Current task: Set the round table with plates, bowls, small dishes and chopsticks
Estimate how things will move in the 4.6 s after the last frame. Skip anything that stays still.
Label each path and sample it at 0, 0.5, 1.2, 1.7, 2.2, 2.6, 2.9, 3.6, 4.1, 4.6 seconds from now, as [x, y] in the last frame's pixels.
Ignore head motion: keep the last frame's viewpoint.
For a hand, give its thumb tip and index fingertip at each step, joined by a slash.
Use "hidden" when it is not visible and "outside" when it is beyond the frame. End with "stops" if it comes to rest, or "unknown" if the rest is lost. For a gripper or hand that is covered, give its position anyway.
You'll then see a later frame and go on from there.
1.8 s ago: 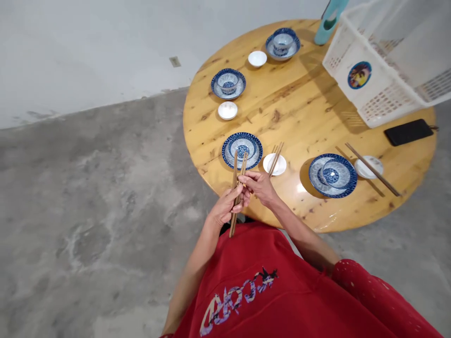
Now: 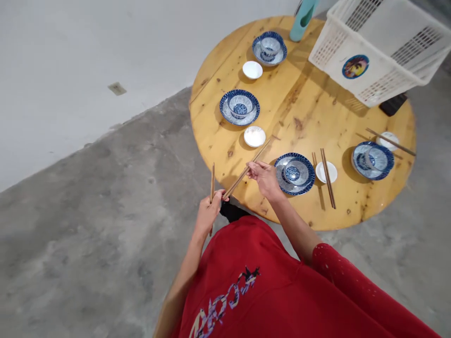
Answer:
pair of wooden chopsticks: [246, 170] [246, 140] [251, 128] [250, 126] [251, 127] [251, 126] [250, 126] [250, 129] [247, 122] [247, 122]
pair of wooden chopsticks: [212, 200] [218, 168] [222, 148] [222, 148] [222, 147] [222, 147] [222, 147] [217, 152] [200, 131] [215, 138]
left hand: [223, 192]/[227, 196] [230, 164]/[229, 173] [232, 148]/[229, 156] [231, 147]/[227, 156] [230, 147]/[226, 156] [230, 147]/[227, 155] [230, 148]/[226, 155] [230, 146]/[228, 157] [209, 123]/[214, 135] [224, 126]/[233, 139]
right hand: [249, 162]/[251, 168] [245, 139]/[247, 149] [239, 140]/[237, 146] [238, 138]/[236, 147] [237, 139]/[236, 147] [237, 140]/[235, 147] [237, 140]/[236, 147] [240, 141]/[237, 146] [231, 144]/[227, 150] [214, 159]/[214, 166]

